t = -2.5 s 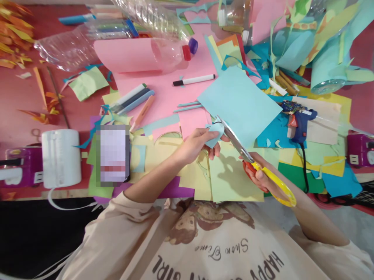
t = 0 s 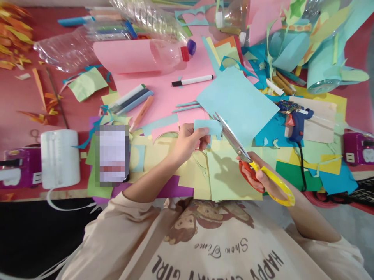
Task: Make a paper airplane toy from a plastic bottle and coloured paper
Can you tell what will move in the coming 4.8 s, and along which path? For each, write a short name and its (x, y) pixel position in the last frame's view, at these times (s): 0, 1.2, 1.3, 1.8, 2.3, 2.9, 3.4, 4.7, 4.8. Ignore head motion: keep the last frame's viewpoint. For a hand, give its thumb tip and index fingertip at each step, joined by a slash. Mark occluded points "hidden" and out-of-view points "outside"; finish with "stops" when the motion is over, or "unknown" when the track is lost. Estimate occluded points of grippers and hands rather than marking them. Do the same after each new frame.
scissors with red and yellow handles: (247, 158) (246, 161) (246, 161) (245, 160) (251, 153) (250, 152) (245, 158) (236, 160) (237, 160)
small rounded light blue paper piece: (208, 128) (205, 123) (204, 123) (203, 122) (181, 92) stops
small rounded light blue paper piece: hidden (207, 141) (207, 141) (207, 141) (207, 141) (202, 123) (207, 129) (208, 139) (209, 139)
left hand: (208, 129)/(207, 142) (205, 125)/(204, 135) (205, 125)/(205, 134) (204, 123)/(204, 134) (201, 126)/(202, 124) (197, 121)/(195, 123) (203, 126)/(199, 130) (210, 135)/(195, 139) (210, 136)/(195, 140)
right hand: (255, 172)/(237, 162) (252, 172)/(237, 165) (252, 173)/(238, 165) (245, 170)/(239, 164) (256, 162)/(240, 159) (262, 160)/(241, 159) (257, 169)/(238, 167) (244, 173)/(228, 165) (244, 172)/(228, 164)

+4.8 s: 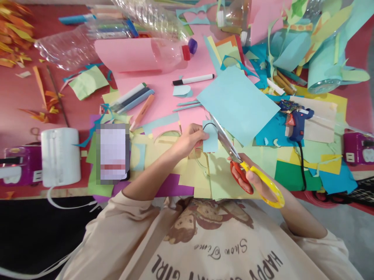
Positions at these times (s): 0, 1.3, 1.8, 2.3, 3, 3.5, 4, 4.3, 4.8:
small rounded light blue paper piece: (210, 137) (209, 136) (207, 136) (205, 135) (204, 128) (206, 129) (204, 127) (204, 127) (203, 124)
left hand: (211, 135)/(195, 139) (211, 133)/(199, 140) (211, 133)/(206, 141) (209, 131)/(207, 139) (215, 129)/(216, 144) (216, 132)/(216, 148) (213, 128)/(214, 142) (212, 127)/(213, 141) (210, 126)/(211, 139)

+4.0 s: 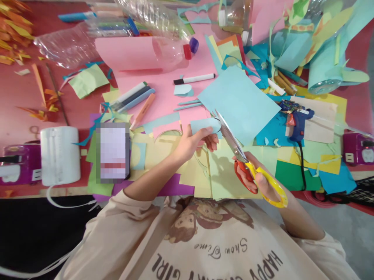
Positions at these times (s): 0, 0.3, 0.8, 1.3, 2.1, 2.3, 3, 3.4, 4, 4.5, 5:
scissors with red and yellow handles: (243, 156) (244, 157) (245, 159) (246, 160) (246, 159) (246, 160) (254, 124) (251, 125) (254, 121) stops
small rounded light blue paper piece: (183, 89) (183, 89) (183, 89) (183, 89) (183, 89) (183, 89) (183, 89) (183, 89) (183, 89) (180, 83) (206, 106)
small rounded light blue paper piece: (206, 126) (206, 125) (205, 123) (204, 121) (205, 120) (205, 120) (193, 105) (205, 116) (217, 122) (230, 111) (229, 116)
left hand: (214, 128)/(215, 142) (213, 127)/(214, 141) (211, 125)/(212, 139) (210, 124)/(211, 139) (209, 123)/(210, 138) (209, 122)/(212, 137) (198, 108)/(193, 115) (211, 120)/(203, 125) (211, 119)/(207, 125) (182, 103)/(178, 88) (201, 114)/(205, 113)
right hand: (256, 175)/(233, 161) (255, 176)/(234, 162) (256, 176)/(236, 163) (255, 178)/(236, 165) (253, 176)/(235, 165) (251, 175)/(236, 166) (252, 134)/(254, 124) (253, 121)/(260, 116) (227, 128)/(219, 128) (238, 118)/(231, 116) (238, 120)/(231, 120)

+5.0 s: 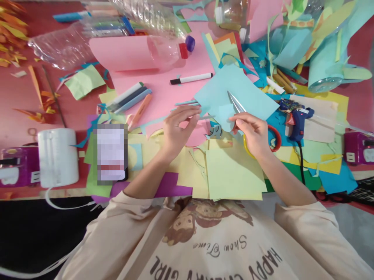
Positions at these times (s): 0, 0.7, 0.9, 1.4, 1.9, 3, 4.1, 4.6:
small rounded light blue paper piece: (202, 107) (211, 117) (213, 117) (221, 117) (221, 112) (220, 118) (218, 116) (216, 118)
small rounded light blue paper piece: (227, 117) (217, 134) (217, 137) (220, 142) (219, 142) (218, 143) stops
left hand: (198, 114)/(202, 113) (208, 126)/(209, 112) (211, 129)/(209, 112) (216, 135)/(219, 122) (217, 135)/(219, 122) (216, 135)/(220, 128) (212, 136)/(218, 122) (215, 136)/(221, 125)
right hand: (235, 120)/(229, 121) (225, 127)/(218, 133) (223, 130)/(216, 134) (221, 134)/(217, 129) (222, 136)/(219, 127) (219, 136)/(228, 129) (217, 137)/(228, 130) (216, 140)/(227, 130)

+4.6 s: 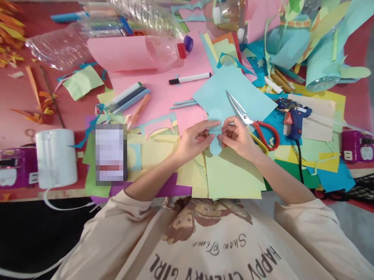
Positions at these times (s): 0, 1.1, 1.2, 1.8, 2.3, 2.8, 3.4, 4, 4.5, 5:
blue hot glue gun: (296, 116) (296, 116) (296, 116) (296, 116) (297, 114) (316, 105) (293, 126) (248, 124) (247, 129) (245, 130)
small rounded light blue paper piece: (215, 117) (216, 116) (216, 116) (213, 117) (214, 117) (213, 114) stops
left hand: (214, 135)/(220, 125) (216, 135)/(221, 126) (215, 135)/(221, 126) (213, 134)/(219, 125) (212, 134)/(219, 125) (211, 134)/(219, 124) (210, 133)/(216, 120) (208, 132)/(213, 116) (208, 134)/(215, 118) (209, 134)/(217, 118)
right hand: (215, 139)/(225, 130) (217, 138)/(230, 128) (216, 137)/(229, 129) (302, 129)/(307, 126) (296, 125)/(304, 128) (313, 120)/(314, 120) (283, 137)/(281, 136) (238, 135)/(239, 135) (235, 139)/(239, 141) (235, 138)/(239, 142)

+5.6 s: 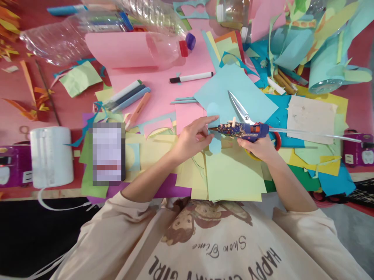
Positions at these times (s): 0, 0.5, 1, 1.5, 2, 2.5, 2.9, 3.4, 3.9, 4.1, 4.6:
blue hot glue gun: (248, 132) (249, 131) (252, 129) (254, 129) (256, 128) (282, 121) (291, 121) (303, 121) stops
small rounded light blue paper piece: (213, 112) (212, 110) (210, 109) (208, 108) (207, 107) (206, 105) (207, 106) (209, 108) (193, 98) (203, 106) (212, 112)
small rounded light blue paper piece: (215, 142) (214, 142) (214, 141) (213, 139) (213, 138) (213, 137) (213, 138) (215, 140) (222, 124) (224, 128) (220, 135)
left hand: (210, 135)/(218, 119) (210, 134)/(216, 118) (209, 133)/(214, 115) (208, 132)/(213, 114) (208, 131)/(213, 113) (207, 131)/(212, 112) (208, 132)/(215, 114) (209, 133)/(214, 115) (203, 124)/(202, 103) (203, 127)/(209, 110) (207, 134)/(217, 116)
right hand: (236, 140)/(241, 143) (238, 138)/(244, 142) (240, 137)/(241, 139) (242, 136)/(247, 140) (243, 135)/(249, 140) (271, 128)/(268, 125) unknown

